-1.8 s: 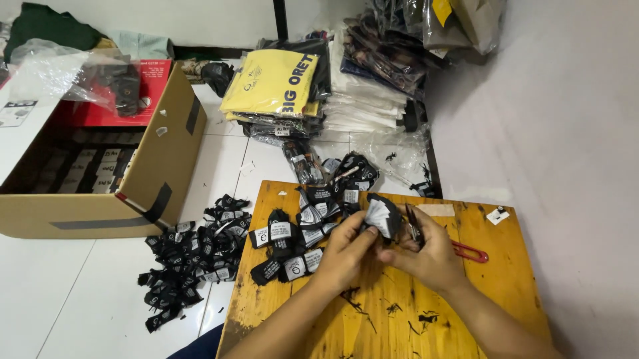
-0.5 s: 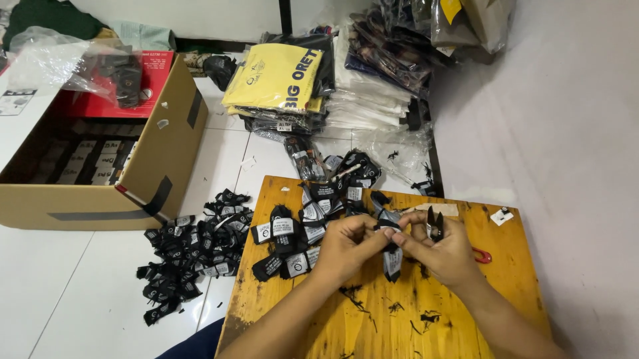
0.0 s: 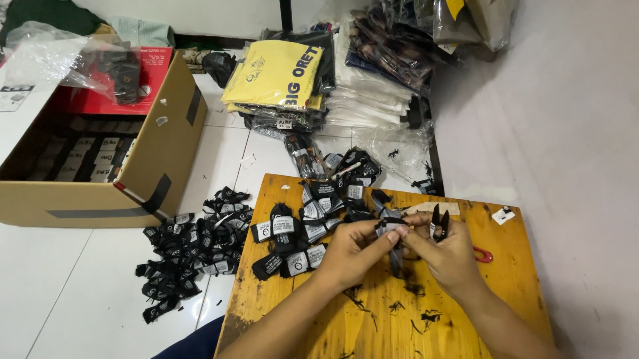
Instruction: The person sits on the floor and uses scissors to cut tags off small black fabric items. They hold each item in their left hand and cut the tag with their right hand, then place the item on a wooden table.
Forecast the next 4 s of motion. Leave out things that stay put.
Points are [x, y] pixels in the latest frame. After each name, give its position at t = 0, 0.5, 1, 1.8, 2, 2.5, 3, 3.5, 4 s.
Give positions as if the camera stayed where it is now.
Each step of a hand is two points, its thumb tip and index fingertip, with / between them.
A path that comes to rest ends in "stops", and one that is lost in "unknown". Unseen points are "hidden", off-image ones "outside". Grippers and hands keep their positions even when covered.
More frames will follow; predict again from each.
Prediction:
black thread snips: [439, 226] [437, 223] [421, 234] [442, 218] [434, 222] [428, 224] [424, 226] [440, 218] [445, 218]
bundle of black and white fabric labels: [393, 242] [394, 245] [371, 241] [399, 215] [394, 220] [390, 227] [384, 233] [395, 227] [380, 213]
left hand: [399, 237]/[403, 231] [412, 248]/[407, 214] [393, 243]/[368, 225] [396, 239]/[382, 207] [395, 236]/[388, 221] [393, 236]/[384, 223] [385, 221]/[379, 209] [398, 236]/[391, 217] [379, 219]/[373, 204]
right hand: [397, 225]/[400, 220] [396, 223]/[398, 212] [384, 268]/[386, 230] [408, 222]/[406, 216] [403, 227]/[399, 224] [398, 230]/[396, 229] [389, 233]/[390, 225] [406, 219]/[410, 217] [409, 217]/[406, 199]

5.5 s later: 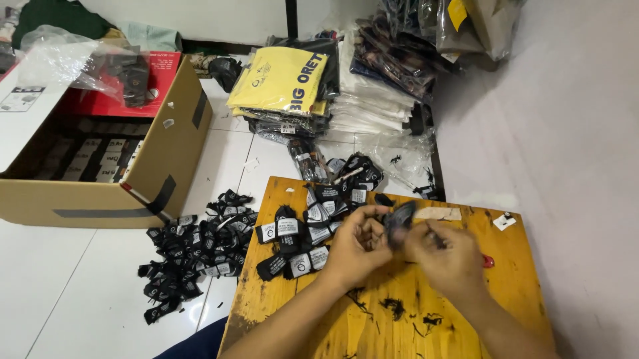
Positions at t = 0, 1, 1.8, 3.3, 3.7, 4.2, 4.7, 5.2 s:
black thread snips: [437, 240] outside hidden outside outside outside outside [283, 353]
bundle of black and white fabric labels: [398, 225] [432, 340] hidden outside outside outside outside outside
left hand: [394, 253]/[389, 216] outside/[287, 302] outside outside outside outside outside outside
right hand: [413, 236]/[409, 241] outside/[447, 352] outside outside outside outside outside outside/[249, 350]

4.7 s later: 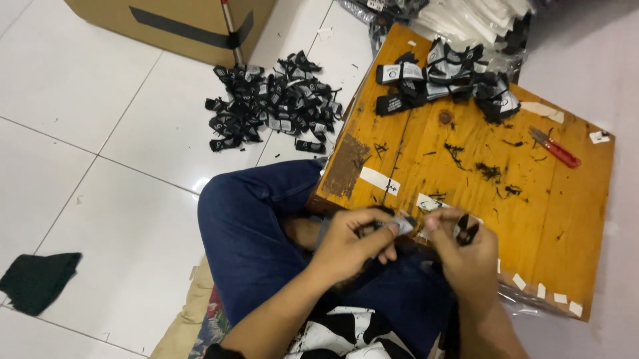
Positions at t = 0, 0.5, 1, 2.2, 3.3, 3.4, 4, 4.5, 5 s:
black thread snips: [466, 231] [434, 150] [436, 150] [404, 159] [398, 157] stops
bundle of black and white fabric labels: [393, 225] [378, 166] [380, 169] [373, 153] [375, 154] [375, 153] [376, 154] stops
left hand: [398, 229]/[404, 230] [386, 169]/[388, 164] [389, 169]/[396, 165] [384, 152]/[384, 146] [387, 151]/[385, 145] [386, 152]/[385, 146] [385, 150]/[384, 146] [387, 152]/[384, 149] [391, 151]/[389, 146]
right hand: [427, 226]/[422, 229] [400, 158]/[394, 146] [404, 160]/[400, 153] [413, 148]/[402, 182] [404, 147]/[408, 183] [404, 147]/[408, 183] [404, 147]/[411, 184] stops

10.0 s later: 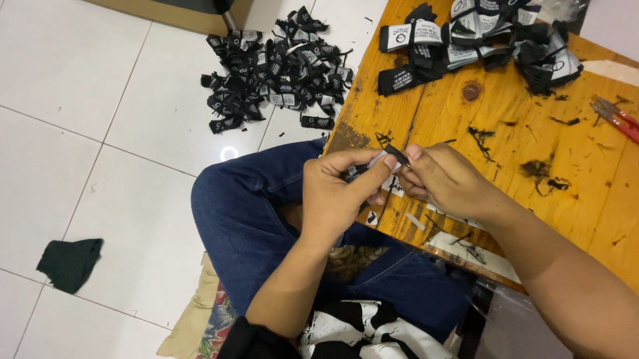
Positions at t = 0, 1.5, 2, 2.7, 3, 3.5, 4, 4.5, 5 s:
black thread snips: [404, 161] [402, 158] [404, 160] [448, 152] [421, 212] [440, 172] [452, 163] [454, 150] [453, 147]
bundle of black and white fabric labels: [373, 164] [372, 162] [375, 164] [376, 164] [372, 170] [378, 186] [386, 184] [386, 167] [381, 169]
left hand: [393, 162]/[387, 153] [390, 159]/[385, 151] [398, 164]/[392, 154] [400, 156]/[392, 148] [376, 157]/[387, 122] [386, 169]/[370, 114] [399, 162]/[401, 151] [402, 157]/[398, 154] [399, 163]/[402, 161]
right hand: [410, 143]/[424, 190] [409, 143]/[426, 193] [409, 145]/[425, 194] [400, 169]/[407, 148] [389, 203]/[381, 203] [385, 182]/[396, 173] [403, 163]/[408, 155] [408, 156]/[411, 148] [414, 156]/[411, 150]

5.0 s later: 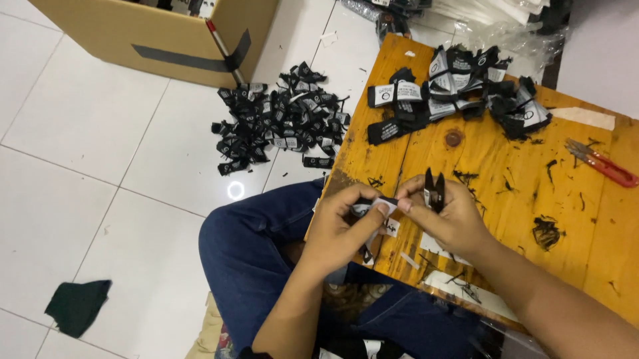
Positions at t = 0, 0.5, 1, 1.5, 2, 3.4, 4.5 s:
black thread snips: [434, 192] [409, 199] [419, 190] [421, 186] [424, 185] [385, 195] [396, 191]
bundle of black and white fabric labels: [371, 213] [358, 211] [359, 209] [361, 208] [359, 206] [350, 204] [352, 202]
left hand: [386, 209]/[388, 207] [379, 203]/[375, 197] [379, 204]/[380, 201] [377, 205]/[380, 198] [376, 203]/[376, 200] [370, 195]/[369, 194] [371, 194]/[372, 194]
right hand: [401, 201]/[398, 195] [384, 208]/[382, 202] [387, 206]/[387, 199] [394, 204]/[391, 198] [397, 202]/[391, 196] [395, 183]/[396, 226] [406, 182]/[406, 223]

